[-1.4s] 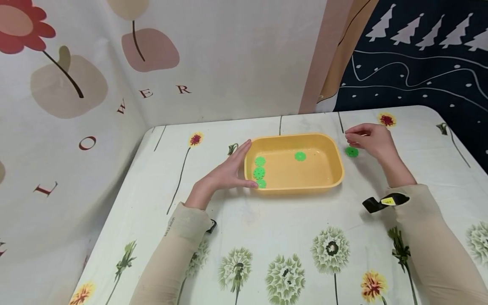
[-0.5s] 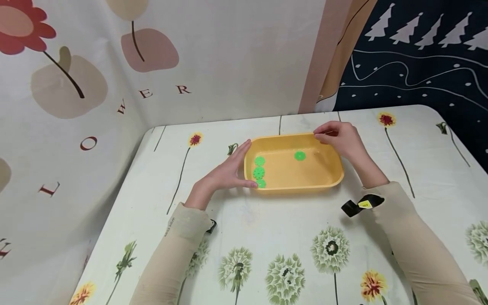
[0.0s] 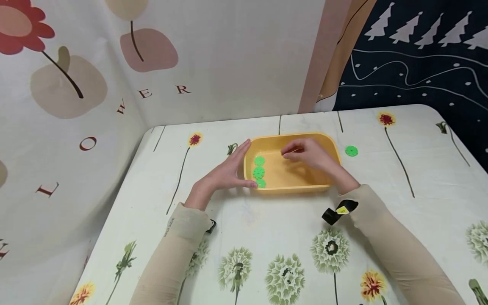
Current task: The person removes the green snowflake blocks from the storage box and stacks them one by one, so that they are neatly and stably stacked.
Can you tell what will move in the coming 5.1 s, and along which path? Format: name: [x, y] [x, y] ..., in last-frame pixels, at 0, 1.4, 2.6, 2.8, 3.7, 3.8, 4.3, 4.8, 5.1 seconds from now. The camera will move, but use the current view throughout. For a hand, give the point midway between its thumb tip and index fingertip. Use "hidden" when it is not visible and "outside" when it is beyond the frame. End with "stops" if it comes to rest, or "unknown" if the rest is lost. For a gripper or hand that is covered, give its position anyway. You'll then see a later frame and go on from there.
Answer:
green snowflake block: [261, 184] [262, 184] [275, 157] [281, 148] [327, 134] [332, 135] [348, 139] [351, 147] [351, 149]
right hand: [277, 155] [257, 183] [271, 153] [279, 145] [327, 130] [332, 130] [347, 136] [351, 143] [352, 145]

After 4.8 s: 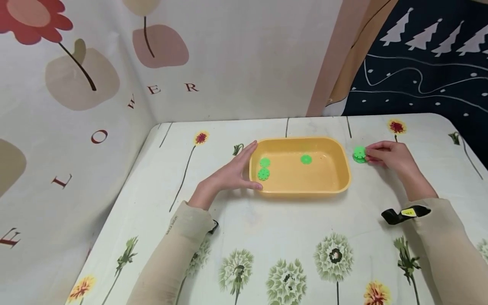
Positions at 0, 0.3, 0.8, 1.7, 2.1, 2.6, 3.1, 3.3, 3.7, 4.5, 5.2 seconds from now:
right hand: [360, 149] [361, 151] [362, 153] [357, 142] [344, 136] [332, 134] [316, 138] [297, 148] [278, 159] [257, 174] [255, 188]

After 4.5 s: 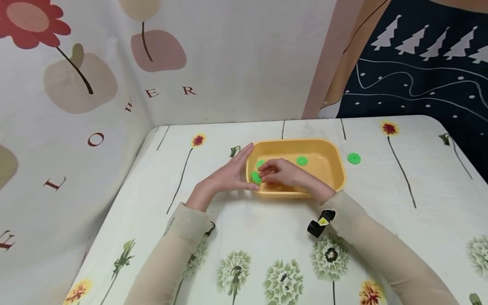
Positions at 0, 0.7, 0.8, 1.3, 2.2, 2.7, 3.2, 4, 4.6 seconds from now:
green snowflake block: [257, 178] hidden hidden hidden [265, 188] [266, 181] [284, 156] [346, 144] [354, 153]
right hand: [253, 175] [252, 190] [252, 190] [253, 188] [258, 184] [260, 177] [280, 151] [342, 139] [353, 149]

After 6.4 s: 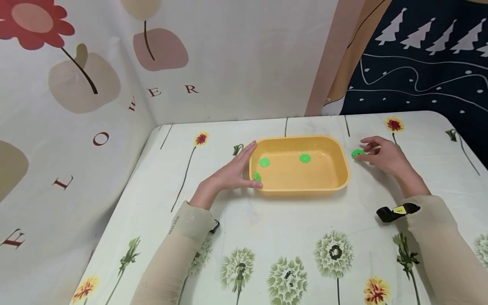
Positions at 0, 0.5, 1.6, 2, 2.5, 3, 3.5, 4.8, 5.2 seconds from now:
right hand: [353, 149] [355, 139] [328, 133] [313, 137] [287, 148] [266, 160] [258, 171] [255, 186] [257, 189]

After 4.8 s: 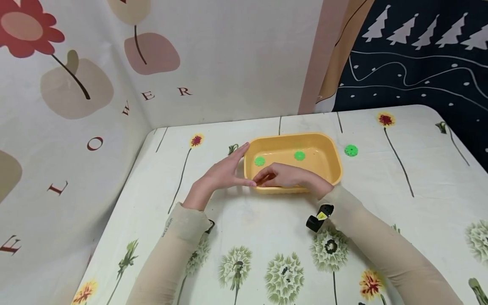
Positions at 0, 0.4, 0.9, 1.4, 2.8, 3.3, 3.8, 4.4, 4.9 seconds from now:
green snowflake block: hidden hidden [259, 184] [261, 183] [287, 149] [318, 137] [340, 138] [350, 145] [352, 148]
right hand: [249, 185] [252, 187] [253, 186] [256, 182] [283, 145] [316, 130] [337, 132] [350, 140] [353, 143]

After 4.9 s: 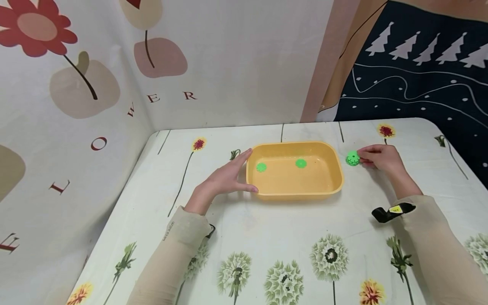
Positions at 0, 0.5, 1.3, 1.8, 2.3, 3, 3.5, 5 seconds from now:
green snowflake block: [262, 167] [262, 167] [262, 167] [262, 167] [262, 167] [262, 167] [262, 167] [263, 189]
right hand: [354, 151] [353, 152] [351, 144] [342, 137] [328, 135] [291, 148] [264, 163] [257, 190]

